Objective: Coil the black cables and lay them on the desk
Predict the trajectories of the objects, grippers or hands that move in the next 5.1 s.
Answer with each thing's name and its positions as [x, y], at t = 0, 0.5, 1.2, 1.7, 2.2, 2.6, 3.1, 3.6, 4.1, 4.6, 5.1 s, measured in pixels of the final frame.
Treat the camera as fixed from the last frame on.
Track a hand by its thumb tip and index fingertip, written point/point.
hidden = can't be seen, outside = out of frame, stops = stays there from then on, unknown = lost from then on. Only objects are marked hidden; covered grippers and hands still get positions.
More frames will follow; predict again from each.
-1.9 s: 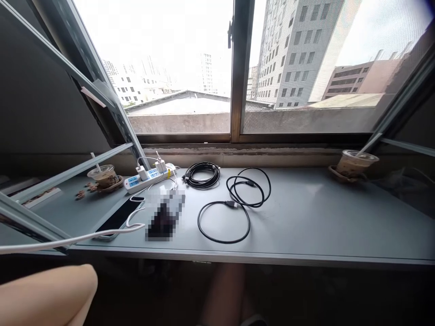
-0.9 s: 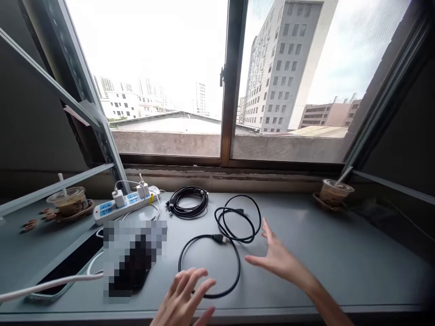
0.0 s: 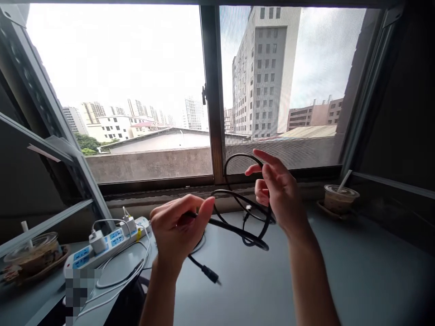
black HDMI cable: [235, 213] [239, 203] [210, 231] [200, 226] [208, 201] [220, 204] [213, 229] [225, 214] [215, 209] [223, 226] [234, 215]
left hand: [209, 205]/[203, 217] [202, 205]/[195, 210] [185, 188]/[184, 198] [176, 180]/[176, 200] unknown
right hand: [266, 167]/[255, 153] [287, 161]/[278, 151] [238, 193]/[234, 184] [210, 241]/[204, 232] [246, 181]/[245, 183] [263, 169]/[260, 173] [238, 175]/[238, 181] [307, 166]/[306, 169] [271, 174]/[267, 168] [226, 190]/[217, 182] [228, 210]/[219, 186]

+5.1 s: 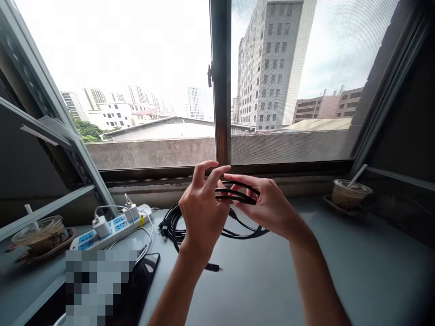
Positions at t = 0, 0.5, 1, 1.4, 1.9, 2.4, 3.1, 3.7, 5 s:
black HDMI cable: [238, 206] [225, 193] [239, 164] [224, 161] [232, 170] [241, 190] [227, 196] [217, 199] [226, 188]
left hand: [218, 187]/[228, 168] [211, 174]/[201, 201] [223, 173]/[226, 189] [225, 173]/[231, 184] [211, 166]/[210, 175] [227, 179]/[226, 176] [220, 175]/[216, 179] [183, 165]/[184, 163] [222, 186]/[211, 181]
right hand: [234, 201]/[225, 176] [236, 177]/[238, 165] [259, 160]/[277, 189] [248, 169]/[258, 191] [241, 174]/[261, 135] [256, 172]/[259, 139] [234, 170]/[240, 162] [220, 201]/[228, 189] [243, 174]/[240, 165]

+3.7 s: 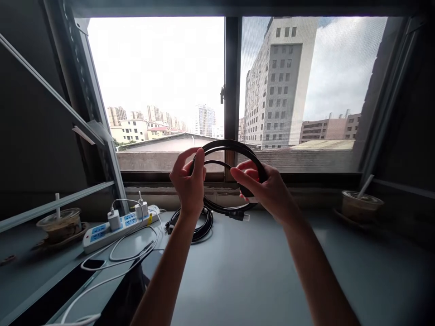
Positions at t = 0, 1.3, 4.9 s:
black HDMI cable: [228, 177] [234, 187] [234, 224]
left hand: [202, 151]/[201, 152] [230, 183]/[220, 180] [211, 207]/[208, 210]
right hand: [230, 178]/[237, 175] [249, 175]/[247, 168] unknown

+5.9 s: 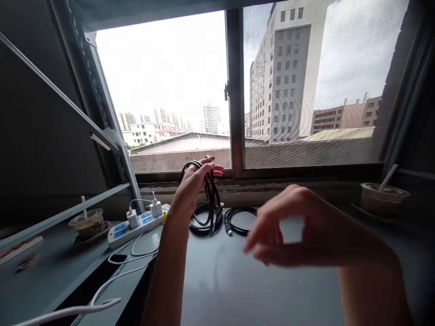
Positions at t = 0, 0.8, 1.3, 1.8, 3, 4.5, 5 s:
black HDMI cable: [204, 192] [215, 193] [222, 176] [241, 169] [260, 209] [273, 163] [267, 159]
left hand: [216, 163]/[221, 163] [215, 165]/[222, 158] [149, 148]/[172, 157] [156, 145]/[170, 175] unknown
right hand: [258, 243]/[252, 234] [253, 158]/[248, 178] [334, 139]/[309, 133] [300, 150]/[291, 142] [247, 203]/[242, 186] [282, 158]/[311, 187] [278, 180]/[307, 206]

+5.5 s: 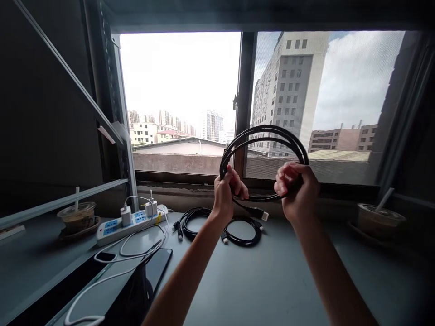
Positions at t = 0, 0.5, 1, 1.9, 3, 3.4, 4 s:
black HDMI cable: [264, 164] [256, 184] [260, 188] [259, 201] [257, 197] [247, 213] [242, 222]
left hand: [234, 163]/[235, 182] [238, 171]/[220, 182] [236, 167]/[238, 179] [246, 182]/[247, 198] [249, 188]/[246, 198] [236, 207]/[233, 205] [234, 217]/[232, 210]
right hand: [288, 164]/[287, 173] [268, 171]/[271, 151] [274, 166]/[271, 159] [265, 174]/[263, 174] [266, 176]/[269, 174] [254, 202]/[254, 198] [250, 216]/[252, 214]

